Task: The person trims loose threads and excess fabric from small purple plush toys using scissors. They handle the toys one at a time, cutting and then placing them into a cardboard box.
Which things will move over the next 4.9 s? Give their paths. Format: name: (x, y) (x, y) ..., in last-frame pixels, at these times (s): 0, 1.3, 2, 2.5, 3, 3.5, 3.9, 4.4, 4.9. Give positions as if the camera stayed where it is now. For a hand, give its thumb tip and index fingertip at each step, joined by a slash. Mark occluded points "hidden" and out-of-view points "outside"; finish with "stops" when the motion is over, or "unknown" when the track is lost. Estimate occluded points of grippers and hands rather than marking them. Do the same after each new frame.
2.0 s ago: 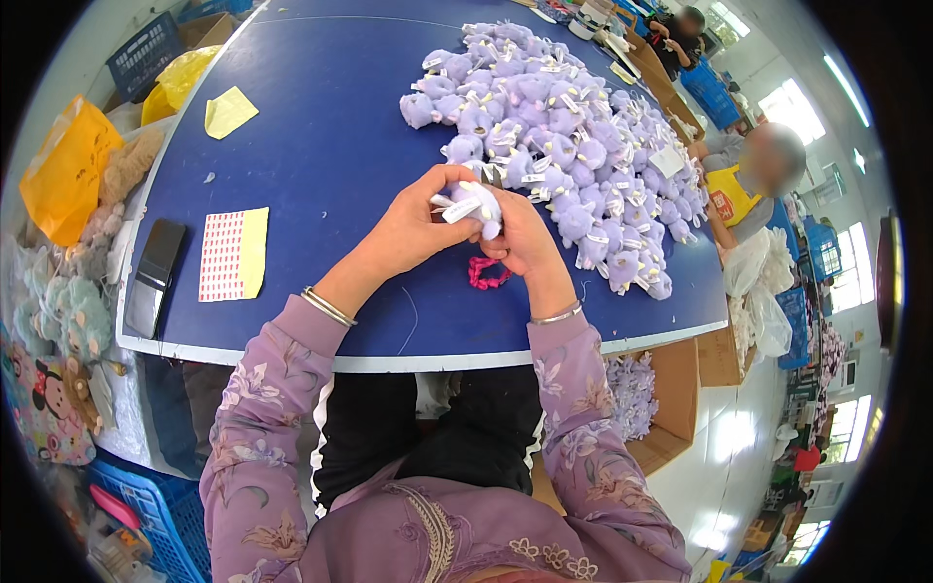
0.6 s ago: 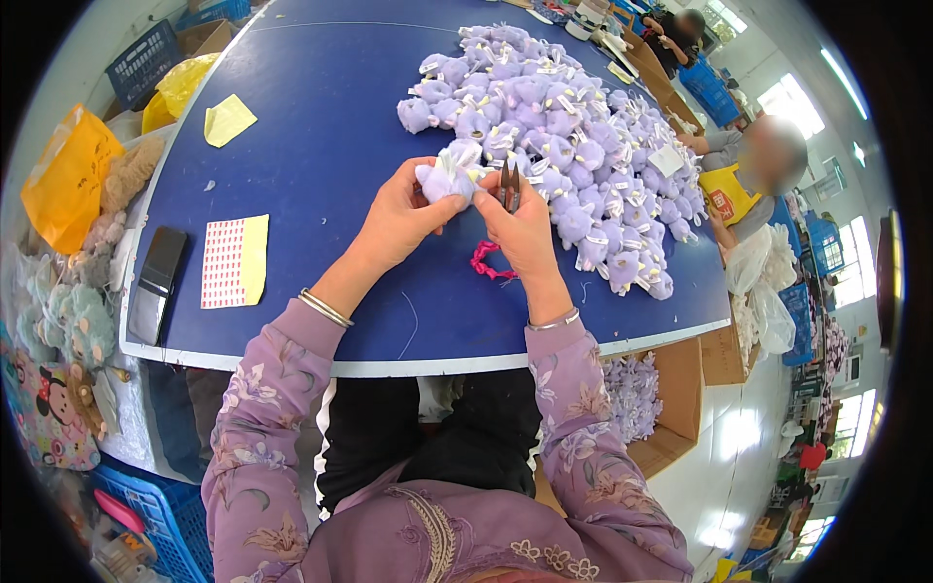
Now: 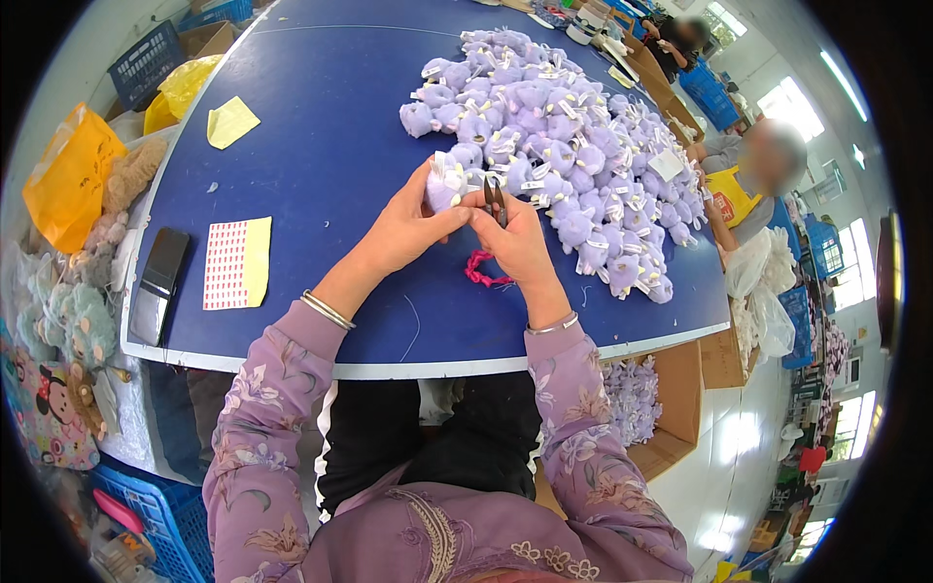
thread snips with pink cord: (496, 203) (520, 188) (522, 181) (671, 221) (490, 189) (487, 196) (511, 180) (500, 188) (507, 180)
small purple plush toy: (446, 185) (462, 195) (461, 187) (737, 220) hidden hidden hidden hidden hidden
small purple plush toy: hidden hidden hidden (469, 185) (454, 189) (459, 210) (462, 201) (445, 193) (450, 205)
left hand: (459, 204)/(455, 169) (465, 211)/(464, 189) (433, 178)/(438, 183) (426, 168)/(433, 174) (444, 198)/(439, 182) (443, 217)/(438, 197) (458, 206)/(450, 183) (445, 183)/(443, 184) (442, 178)/(446, 196)
right hand: (471, 213)/(464, 210) (494, 191)/(490, 193) (511, 182)/(493, 199) (645, 183)/(619, 173) (465, 200)/(470, 189) (465, 206)/(468, 210) (487, 189)/(483, 194) (476, 192)/(474, 190) (483, 192)/(474, 188)

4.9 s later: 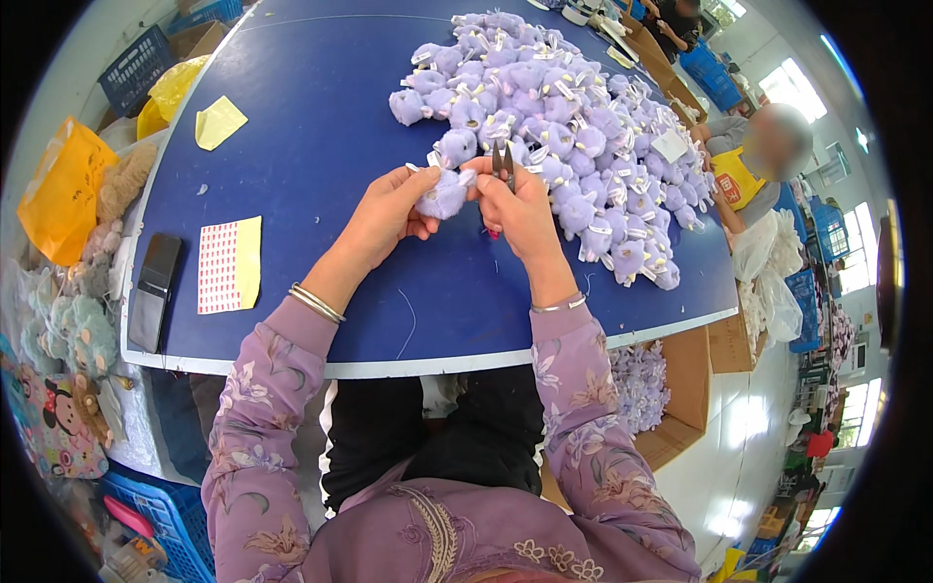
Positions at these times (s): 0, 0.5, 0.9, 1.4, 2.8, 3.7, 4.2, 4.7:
thread snips with pink cord: (503, 166) (513, 164) (510, 164) (493, 173) (485, 178) (460, 185) (473, 189) (474, 194)
small purple plush toy: (443, 194) (466, 170) (464, 166) (442, 177) (416, 172) (424, 179) (431, 196) (440, 206)
left hand: (434, 167)/(441, 185) (424, 172)/(444, 166) (441, 180)/(442, 167) (437, 187)/(430, 169) (414, 182)/(422, 154) (420, 186)/(431, 160) (433, 203)/(443, 181) (435, 211)/(449, 192)
right hand: (478, 179)/(469, 176) (492, 171)/(484, 174) (489, 174)/(485, 177) (468, 184)/(467, 184) (486, 169)/(475, 195) (457, 188)/(464, 210) (459, 192)/(459, 199) (462, 203)/(465, 208)

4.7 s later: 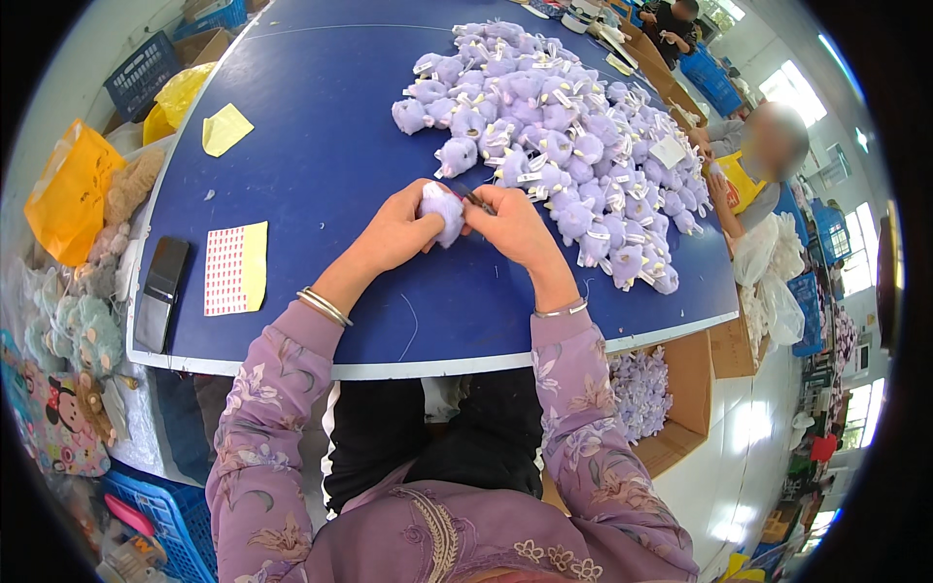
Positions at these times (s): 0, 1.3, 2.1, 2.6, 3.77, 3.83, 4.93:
thread snips with pink cord: (475, 201) (597, 142) (492, 167) (493, 170) (549, 160) (597, 163) (492, 196)
small purple plush toy: (458, 154) (458, 154) (429, 188) (445, 177) (500, 142) (581, 132) hidden
left hand: (438, 218)/(451, 199) (437, 188)/(433, 176) (435, 195)/(439, 170) (429, 194)/(431, 159) (420, 174)/(418, 166) (419, 175)/(417, 165) (447, 217)/(441, 199)
right hand: (464, 210)/(467, 215) (573, 147)/(560, 125) (473, 189)/(455, 164) (476, 180)/(471, 179) (509, 174)/(508, 161) (569, 162)/(563, 141) (471, 214)/(478, 210)

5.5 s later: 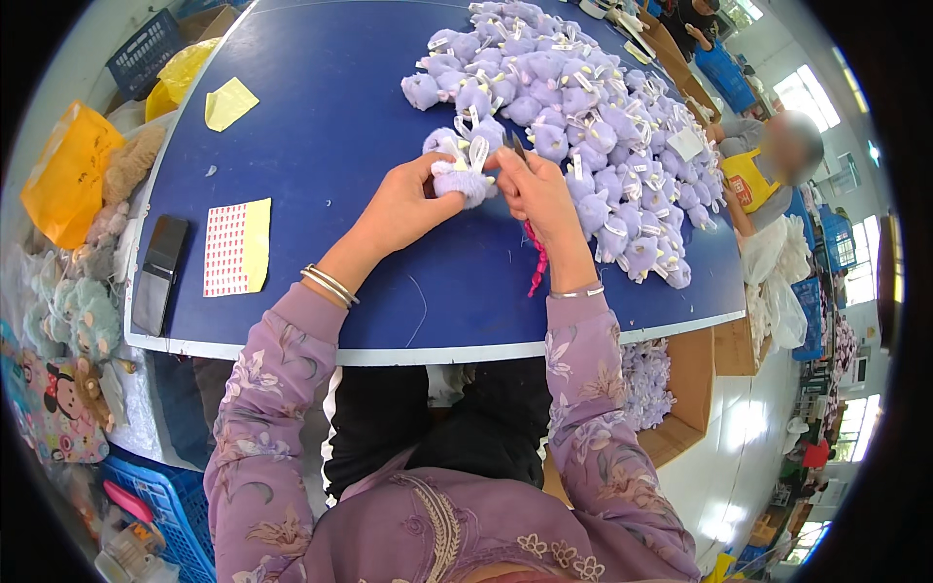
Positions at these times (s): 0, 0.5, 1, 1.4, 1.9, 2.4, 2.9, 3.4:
thread snips with pink cord: (518, 153) (515, 155) (599, 125) (477, 158) (506, 153) (507, 149) (635, 159) (494, 142)
small purple plush toy: (442, 144) (442, 144) (442, 144) (443, 160) (447, 160) (453, 162) hidden hidden
left hand: (458, 195)/(456, 169) (461, 193)/(469, 190) (415, 139)/(424, 133) (435, 165)/(426, 134) (445, 177)/(444, 150) (443, 174)/(446, 152) (440, 156)/(435, 130) (456, 179)/(446, 138)
right hand: (501, 157)/(491, 168) (489, 162)/(488, 166) (571, 124)/(554, 126) (457, 176)/(458, 148) (473, 167)/(474, 151) (484, 155)/(484, 159) (658, 130)/(625, 96) (471, 156)/(474, 148)

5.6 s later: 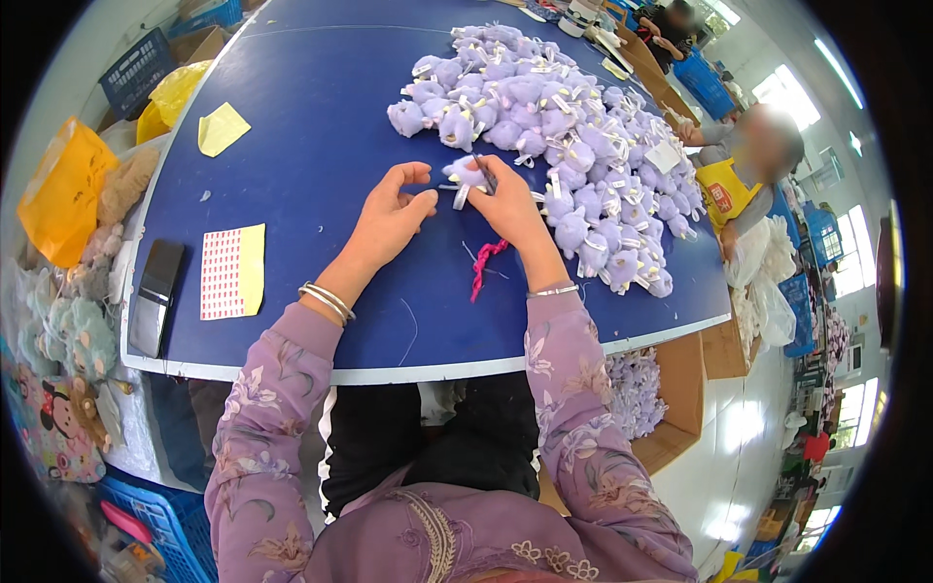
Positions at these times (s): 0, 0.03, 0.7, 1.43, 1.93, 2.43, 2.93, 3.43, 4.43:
thread snips with pink cord: (485, 175) (484, 176) (481, 191) (503, 173) (485, 183) (475, 187) (512, 169) (472, 194) (503, 180)
small purple plush toy: (466, 173) (463, 173) (426, 185) (432, 188) (436, 193) (434, 196) (435, 194) (438, 205) (438, 213)
left hand: (429, 190)/(426, 172) (430, 191)/(425, 172) (425, 177)/(426, 166) (434, 204)/(435, 169) (433, 210)/(437, 171) (430, 210)/(436, 174) (445, 200)/(440, 173) (445, 215)/(440, 188) (448, 220)/(441, 196)
right hand: (476, 186)/(478, 163) (471, 189)/(471, 164) (456, 184)/(458, 182) (477, 172)/(471, 176) (464, 191)/(458, 183) (453, 187)/(458, 190) (494, 166)/(484, 181) (473, 188)/(472, 190) (471, 189)/(470, 198)

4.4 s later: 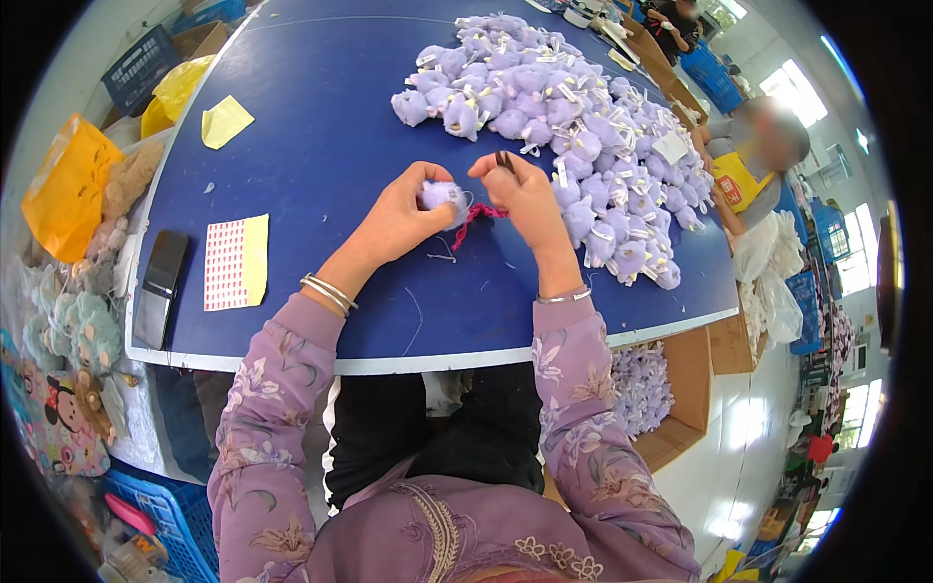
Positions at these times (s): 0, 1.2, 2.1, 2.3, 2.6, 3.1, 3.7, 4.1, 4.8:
thread snips with pink cord: (509, 168) (458, 166) (488, 191) (473, 187) (472, 182) (482, 182) (485, 178) (526, 163) (465, 180)
small purple plush toy: (443, 201) (414, 185) (429, 172) (432, 171) (439, 177) (446, 184) (438, 180) (436, 175) (432, 169)
left hand: (454, 208)/(447, 184) (426, 179)/(419, 168) (436, 178)/(435, 156) (438, 177)/(437, 154) (445, 184)/(445, 162) (452, 192)/(450, 167) (446, 201)/(440, 162) (435, 193)/(438, 163) (437, 184)/(434, 156)
right hand: (476, 176)/(475, 186) (444, 176)/(440, 184) (484, 176)/(486, 200) (472, 184)/(479, 204) (467, 185)/(475, 199) (482, 169)/(479, 193) (459, 186)/(462, 173) (498, 172)/(493, 181) (460, 182)/(479, 204)

